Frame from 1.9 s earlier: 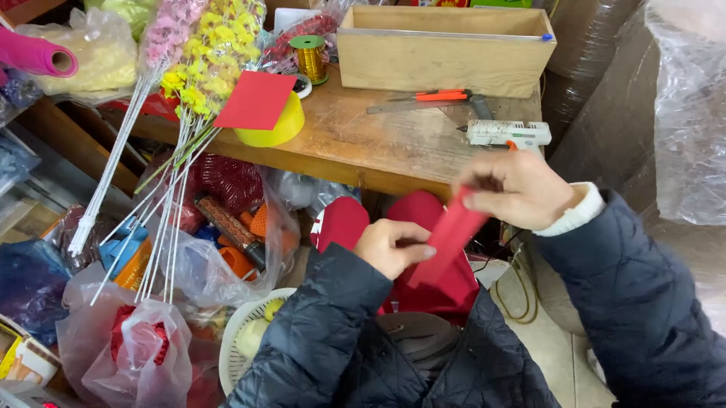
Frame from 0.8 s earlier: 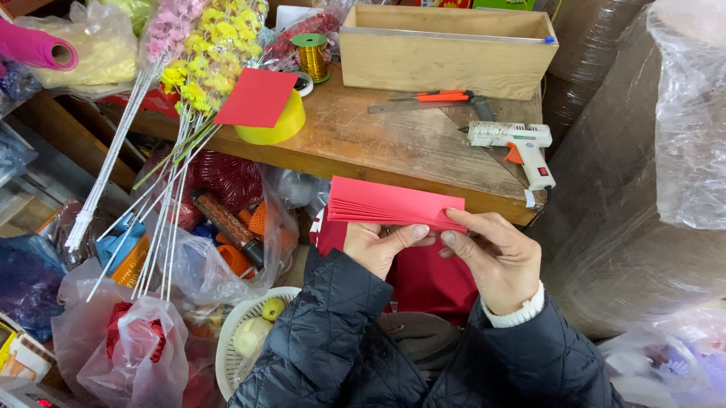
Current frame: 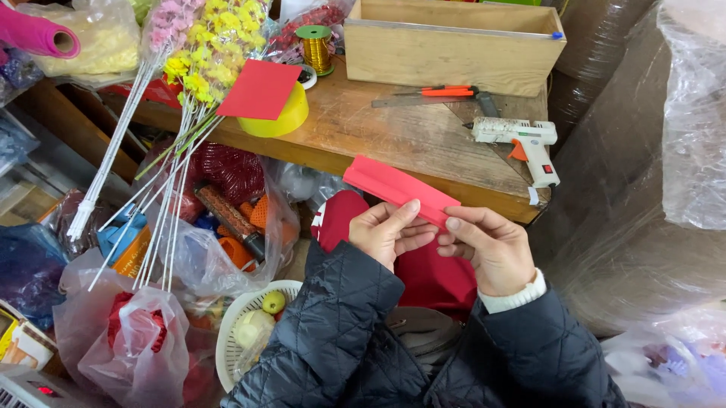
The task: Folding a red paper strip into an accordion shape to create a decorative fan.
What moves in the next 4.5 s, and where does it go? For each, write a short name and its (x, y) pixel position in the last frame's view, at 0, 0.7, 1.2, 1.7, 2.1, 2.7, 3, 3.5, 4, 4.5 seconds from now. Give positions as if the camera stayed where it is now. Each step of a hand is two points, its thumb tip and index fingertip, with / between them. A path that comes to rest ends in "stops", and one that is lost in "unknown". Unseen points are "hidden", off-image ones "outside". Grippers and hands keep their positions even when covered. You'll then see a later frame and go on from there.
pleated red paper strip: (402, 192) (406, 187) (401, 187) (401, 196) (405, 207) (417, 208) (436, 221) (438, 222) (435, 227) (429, 237)
left hand: (421, 203)/(416, 215) (426, 211)/(418, 214) (428, 221)/(420, 209) (439, 223)/(429, 207) (390, 203)/(388, 178) (422, 206)/(409, 200) (442, 208)/(431, 193) (446, 213)/(411, 174) (453, 218)/(439, 203) (436, 177)/(424, 177)
right hand: (450, 222)/(451, 209) (440, 227)/(448, 214) (442, 232)/(452, 210) (457, 226)/(460, 216) (458, 231)/(458, 222) (431, 243)/(436, 232) (440, 233)/(440, 234) (446, 230)/(444, 233) (439, 240)/(440, 242) (435, 247)/(436, 253)

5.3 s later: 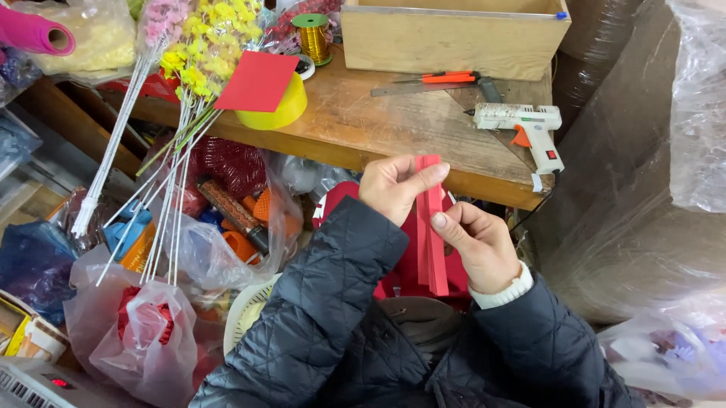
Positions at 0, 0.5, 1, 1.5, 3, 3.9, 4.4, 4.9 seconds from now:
pleated red paper strip: (432, 224) (414, 198) (452, 188) (467, 214) (410, 193) (386, 193) (382, 205) (380, 208)
left hand: (448, 169)/(438, 177) (435, 138)/(425, 151) (451, 223)/(432, 223) (451, 246)/(444, 242) (364, 169)/(362, 169) (432, 219)/(428, 210) (438, 227)/(431, 217) (440, 233)/(431, 191)
right hand: (435, 215)/(437, 233) (412, 243)/(427, 259) (453, 209)/(454, 208) (504, 180)/(509, 185) (467, 210)/(465, 219) (441, 227)/(447, 204) (450, 229)/(447, 214) (451, 231)/(447, 218)

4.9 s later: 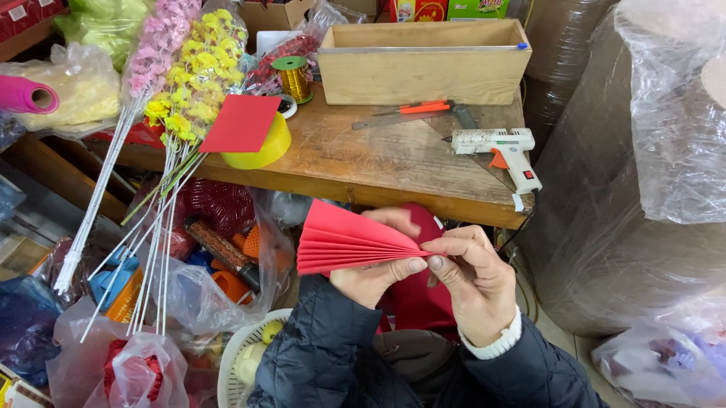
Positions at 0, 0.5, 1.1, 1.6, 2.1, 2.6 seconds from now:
pleated red paper strip: (362, 243) (363, 239) (381, 245) (389, 238) (399, 214) (422, 245)
left hand: (421, 263)/(409, 222) (407, 257)/(399, 245) (357, 231)/(349, 224) (399, 231)/(381, 233) (424, 245)/(415, 243) (304, 151)/(306, 161)
right hand: (432, 259)/(427, 247) (434, 263)/(429, 252) (425, 275)/(423, 264) (397, 262)/(399, 265) (417, 271)/(425, 281) (432, 292)/(438, 294)

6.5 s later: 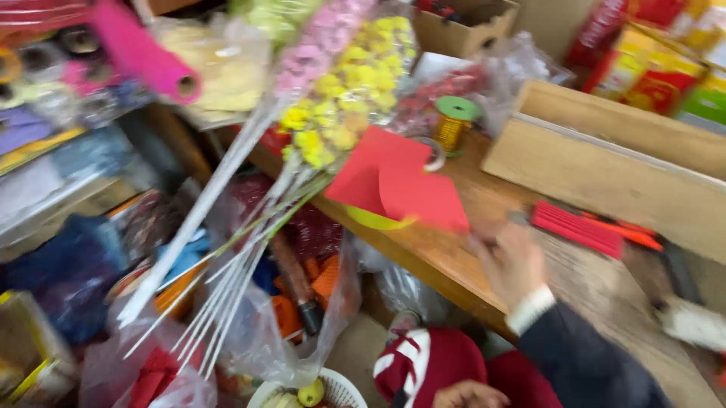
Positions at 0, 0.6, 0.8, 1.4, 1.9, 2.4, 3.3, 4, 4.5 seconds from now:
flat red paper sheet: (422, 198) (592, 289) (585, 288) (585, 283) stops
left hand: (493, 407)/(500, 399) (547, 344)/(538, 308) (550, 328)/(550, 308) (555, 327)/(553, 308) (589, 380)/(577, 320) (570, 381)/(571, 321) (563, 383)/(569, 324) (566, 381)/(568, 324) (578, 383)/(568, 322)
right hand: (472, 239)/(467, 233) (610, 344)/(610, 338) (611, 345)/(611, 339) (593, 335)/(590, 330) (594, 335)/(599, 319) (567, 369)/(580, 332) (560, 367)/(578, 332) (560, 363)/(581, 328) (591, 362)/(595, 334)

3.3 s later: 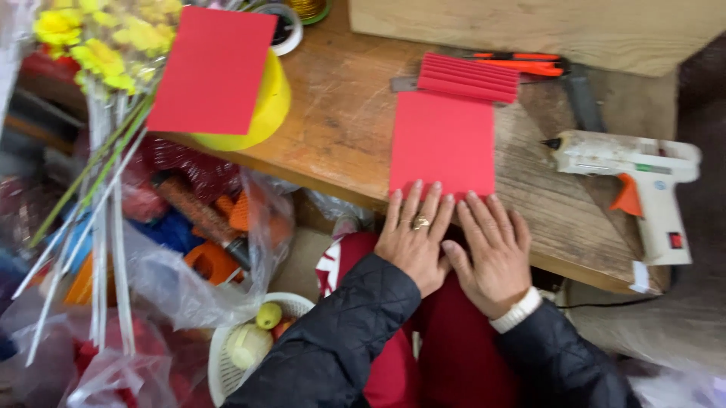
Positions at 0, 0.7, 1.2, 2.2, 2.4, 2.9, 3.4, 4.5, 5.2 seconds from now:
flat red paper sheet: (444, 145) (444, 148) (444, 148) (442, 150) (442, 150) (427, 160) (435, 121) (444, 147) (440, 147)
left hand: (454, 256)/(452, 197) (456, 254)/(452, 198) (464, 253)/(450, 196) (430, 247)/(393, 187) (424, 243)/(387, 186) (399, 199)/(390, 212) (387, 195)/(402, 186) (451, 218)/(443, 186) (457, 235)/(441, 191)
right hand: (446, 244)/(461, 202) (441, 242)/(461, 199) (474, 230)/(478, 199) (482, 234)/(492, 202) (480, 236)/(492, 202) (455, 254)/(452, 223) (503, 255)/(524, 219) (465, 193)/(465, 186) (460, 225)/(467, 193)

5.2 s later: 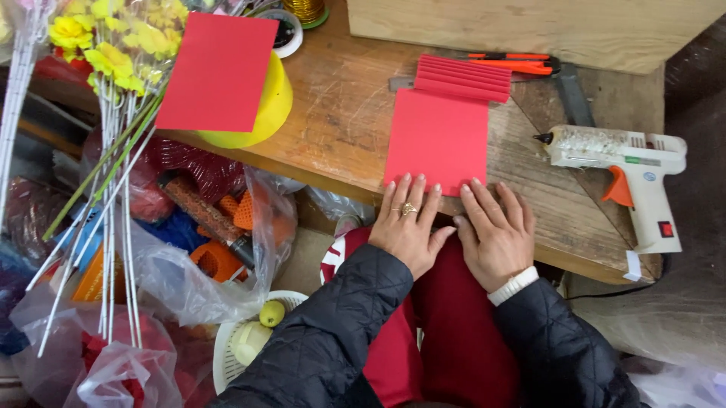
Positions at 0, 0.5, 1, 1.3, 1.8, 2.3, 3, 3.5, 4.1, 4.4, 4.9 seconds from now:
flat red paper sheet: (438, 143) (436, 142) (438, 142) (440, 143) (438, 143) (438, 145) (411, 162) (423, 156) (444, 144) stops
left hand: (455, 228)/(439, 185) (455, 233)/(439, 187) (447, 234)/(439, 187) (449, 235)/(438, 186) (473, 248)/(468, 190) (420, 224)/(382, 178) (383, 194)/(372, 196) (431, 211)/(438, 207) (454, 215)/(445, 178) (454, 221)/(442, 175) (453, 227)/(442, 178)
right hand: (458, 219)/(464, 187) (457, 223)/(470, 188) (439, 223)/(447, 185) (449, 218)/(453, 188) (477, 224)/(477, 195) (480, 221)/(478, 195) (454, 247)/(450, 218) (472, 225)/(470, 208) (462, 187)/(460, 180) (470, 201)/(465, 184) (462, 213)/(463, 186)

